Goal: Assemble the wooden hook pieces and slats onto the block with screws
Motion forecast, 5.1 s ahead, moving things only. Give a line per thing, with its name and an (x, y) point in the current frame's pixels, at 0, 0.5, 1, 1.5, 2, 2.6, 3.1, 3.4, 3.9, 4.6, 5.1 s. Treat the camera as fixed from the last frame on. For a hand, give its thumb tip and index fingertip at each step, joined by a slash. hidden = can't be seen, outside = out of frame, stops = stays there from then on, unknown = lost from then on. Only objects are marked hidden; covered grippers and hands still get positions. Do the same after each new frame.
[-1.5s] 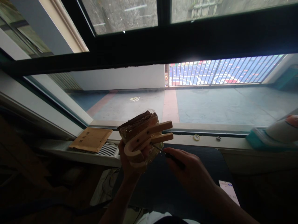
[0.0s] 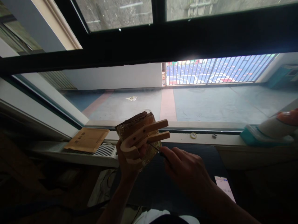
black-handled screwdriver: (162, 154) (164, 152) (163, 151) (162, 149) (163, 148) (163, 149) (165, 149) (163, 149) (164, 149) (163, 149) (166, 150)
left hand: (145, 145)/(131, 138) (146, 144)/(130, 137) (147, 143)/(129, 133) (147, 143)/(130, 133) (148, 141)/(131, 132) (148, 142)/(131, 133) (148, 142)/(130, 132) (147, 142)/(132, 134) (148, 141)/(131, 133) (148, 143)/(131, 134) (150, 142)/(133, 134)
right hand: (168, 160)/(161, 151) (166, 158)/(160, 148) (166, 156)/(160, 148) (167, 154)/(161, 150) (170, 153)/(162, 147) (169, 153)/(161, 145) (168, 155)/(162, 144) (169, 155)/(161, 150) (170, 154)/(161, 145) stops

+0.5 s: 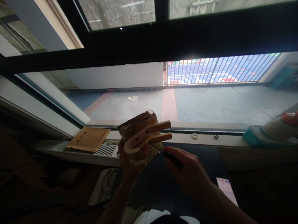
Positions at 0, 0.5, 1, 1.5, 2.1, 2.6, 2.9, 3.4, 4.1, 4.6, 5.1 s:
left hand: (147, 145)/(131, 138) (148, 144)/(130, 134) (148, 143)/(131, 134) (149, 142)/(132, 132) (149, 142)/(132, 134) (149, 143)/(131, 133) (148, 143)/(133, 135) (149, 142)/(132, 133) (149, 143)/(132, 134) (151, 143)/(134, 134) (153, 145)/(137, 136)
right hand: (168, 160)/(162, 150) (168, 157)/(161, 150) (169, 156)/(162, 151) stops

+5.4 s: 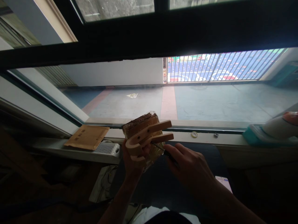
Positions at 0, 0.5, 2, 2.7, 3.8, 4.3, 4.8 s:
right hand: (171, 158)/(163, 147) (169, 159)/(164, 149) (172, 162)/(164, 155) (169, 160)/(162, 154) (171, 157)/(162, 151) (170, 157)/(162, 148) (169, 156)/(162, 147)

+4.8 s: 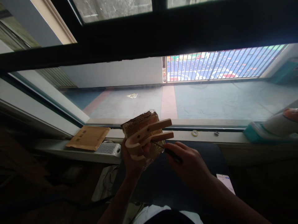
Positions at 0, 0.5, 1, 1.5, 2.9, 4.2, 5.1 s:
left hand: (149, 143)/(135, 135) (151, 144)/(136, 136) (150, 146)/(134, 136) stops
right hand: (170, 155)/(162, 145) (170, 155)/(163, 149) (171, 157)/(163, 153) (173, 158)/(166, 149) (175, 160)/(167, 154) (170, 156)/(161, 152) (174, 160)/(167, 152)

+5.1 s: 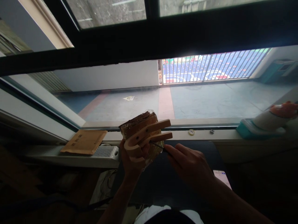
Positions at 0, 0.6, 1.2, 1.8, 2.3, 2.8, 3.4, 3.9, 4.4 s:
taped block with wooden hooks: (141, 137) (142, 138) (142, 137) (143, 137) (144, 137) (146, 137) (148, 138) (149, 137) (151, 136)
black-handled screwdriver: (165, 150) (166, 152) (166, 151) (166, 149) (167, 148) (170, 149) (171, 149) (170, 149) (172, 150)
left hand: (149, 145)/(134, 136) (149, 146)/(134, 138) (149, 145)/(134, 136) (150, 143)/(135, 136) (150, 142)/(136, 135) (153, 143)/(138, 136) (154, 144)/(139, 135) (155, 144)/(139, 135) (156, 143)/(143, 134)
right hand: (171, 156)/(165, 148) (175, 159)/(165, 154) (175, 157)/(165, 152) (173, 154)/(164, 148) (173, 154)/(165, 147) (172, 156)/(166, 146) (173, 155)/(168, 145) (172, 153)/(167, 148) (177, 153)/(171, 150)

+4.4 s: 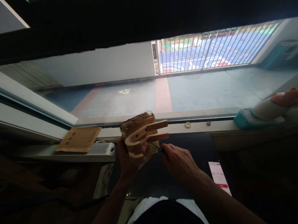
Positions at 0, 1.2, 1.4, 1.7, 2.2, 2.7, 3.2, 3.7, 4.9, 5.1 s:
taped block with wooden hooks: (139, 136) (151, 142) (153, 142) (155, 142) (157, 143) (157, 143) (148, 141) (138, 138) (134, 140) (134, 139)
black-handled screwdriver: (162, 150) (215, 175) (220, 184) (225, 198) (225, 207) (225, 204) (197, 162) (163, 151) (159, 150) (156, 151)
left hand: (144, 143)/(129, 135) (156, 147)/(144, 141) (157, 147)/(146, 140) (160, 146)/(146, 139) (162, 148)/(149, 141) (162, 148)/(150, 141) unknown
right hand: (167, 153)/(161, 150) (220, 176)/(215, 176) (225, 186)/(220, 185) (232, 200)/(225, 197) (232, 208)/(226, 208) (231, 205)/(225, 203) (199, 167)/(195, 162) (168, 158)/(162, 149) (159, 154)/(154, 148) (160, 155)/(154, 146)

